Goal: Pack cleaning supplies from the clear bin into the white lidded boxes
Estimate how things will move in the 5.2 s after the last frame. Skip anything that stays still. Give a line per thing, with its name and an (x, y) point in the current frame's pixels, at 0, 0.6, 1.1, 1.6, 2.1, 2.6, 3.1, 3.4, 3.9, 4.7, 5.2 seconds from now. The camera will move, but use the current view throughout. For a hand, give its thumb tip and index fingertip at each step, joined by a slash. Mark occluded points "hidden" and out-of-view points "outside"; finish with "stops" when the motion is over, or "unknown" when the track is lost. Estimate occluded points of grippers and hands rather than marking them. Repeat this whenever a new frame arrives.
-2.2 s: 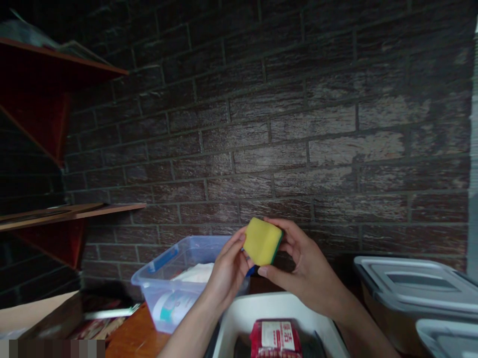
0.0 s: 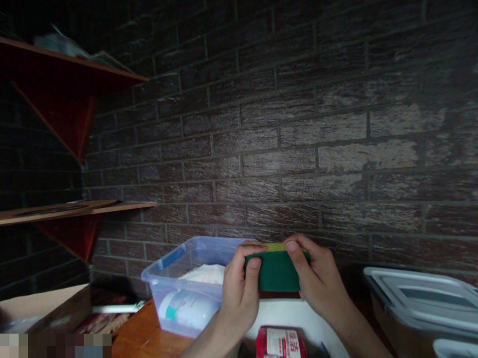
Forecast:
yellow and green sponge: (277, 268) (277, 257) (278, 249) (285, 255) (279, 245) (276, 244) (272, 245) (265, 243) (276, 239) (268, 295) outside
left hand: (260, 258)/(265, 254) (264, 267)/(272, 245) (269, 257)/(261, 227) (274, 272)/(276, 252) (264, 255)/(260, 232) (259, 244)/(260, 224) (250, 238)/(258, 224) (251, 255)/(244, 219) (260, 254)/(262, 235) (264, 297)/(270, 277) outside/(281, 349)
right hand: (287, 244)/(283, 257) (284, 258)/(282, 235) (282, 261)/(285, 227) (288, 259)/(284, 232) (290, 251)/(285, 236) (288, 253)/(278, 235) (279, 261)/(275, 238) (277, 262)/(278, 227) (294, 248)/(286, 226) (277, 295)/(274, 284) outside/(286, 356)

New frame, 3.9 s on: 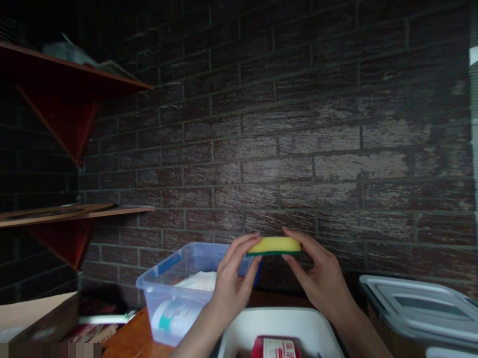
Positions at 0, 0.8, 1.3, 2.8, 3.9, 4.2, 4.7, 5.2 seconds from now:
yellow and green sponge: (274, 246) (267, 301) outside outside outside stops
left hand: (258, 261)/(261, 242) (262, 304)/(268, 284) outside/(278, 357) outside outside outside outside outside
right hand: (291, 255)/(284, 233) (274, 302)/(271, 291) outside outside outside outside (294, 356)/outside outside

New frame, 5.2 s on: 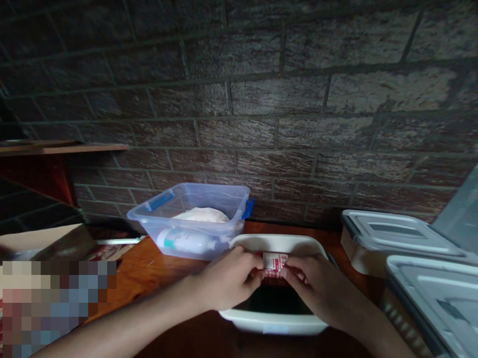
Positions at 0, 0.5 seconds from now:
right hand: (287, 269)/(289, 281) (293, 258)/(291, 271)

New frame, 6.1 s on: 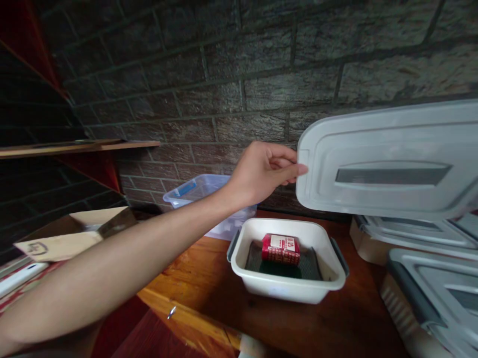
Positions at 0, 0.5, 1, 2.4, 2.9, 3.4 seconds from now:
white lid with grey handle: (392, 167) (424, 218) outside (343, 208) (291, 243) (284, 246)
left hand: (314, 171)/(304, 172) (357, 219)/(349, 223) (403, 254)/(409, 269) (281, 190)/(281, 194) (250, 221)/(242, 238) (249, 229)/(238, 247)

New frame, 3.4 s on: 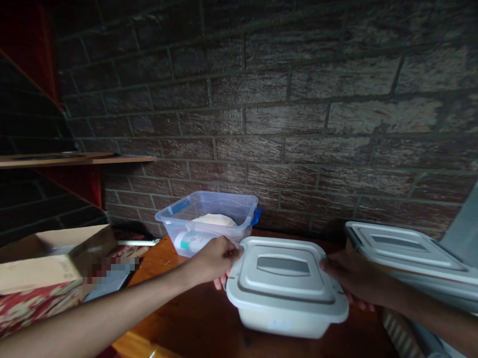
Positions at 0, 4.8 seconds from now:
white plastic box: (285, 309) (288, 296)
white lid with grey handle: (285, 271) (287, 261)
left hand: (248, 252)/(236, 272) (252, 256)/(245, 258)
right hand: (322, 263)/(326, 280) (326, 275)/(324, 264)

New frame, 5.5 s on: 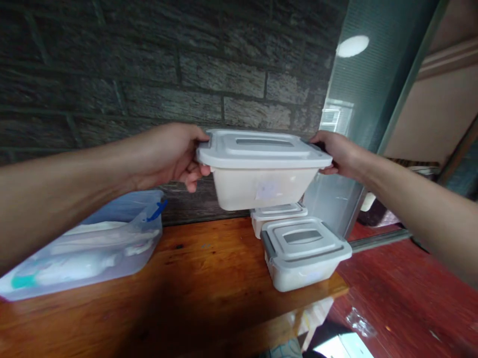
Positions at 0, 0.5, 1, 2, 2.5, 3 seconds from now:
white plastic box: (263, 181) (311, 211) (313, 225) (314, 234) (314, 233) (310, 232)
white lid with grey handle: (263, 146) (308, 182) (312, 197) (312, 204) stops
left hand: (208, 142)/(219, 164) (270, 184)/(273, 199) (278, 199)/(282, 216) (279, 205)/(285, 226) (259, 242)/(253, 241) (296, 258)/(283, 215)

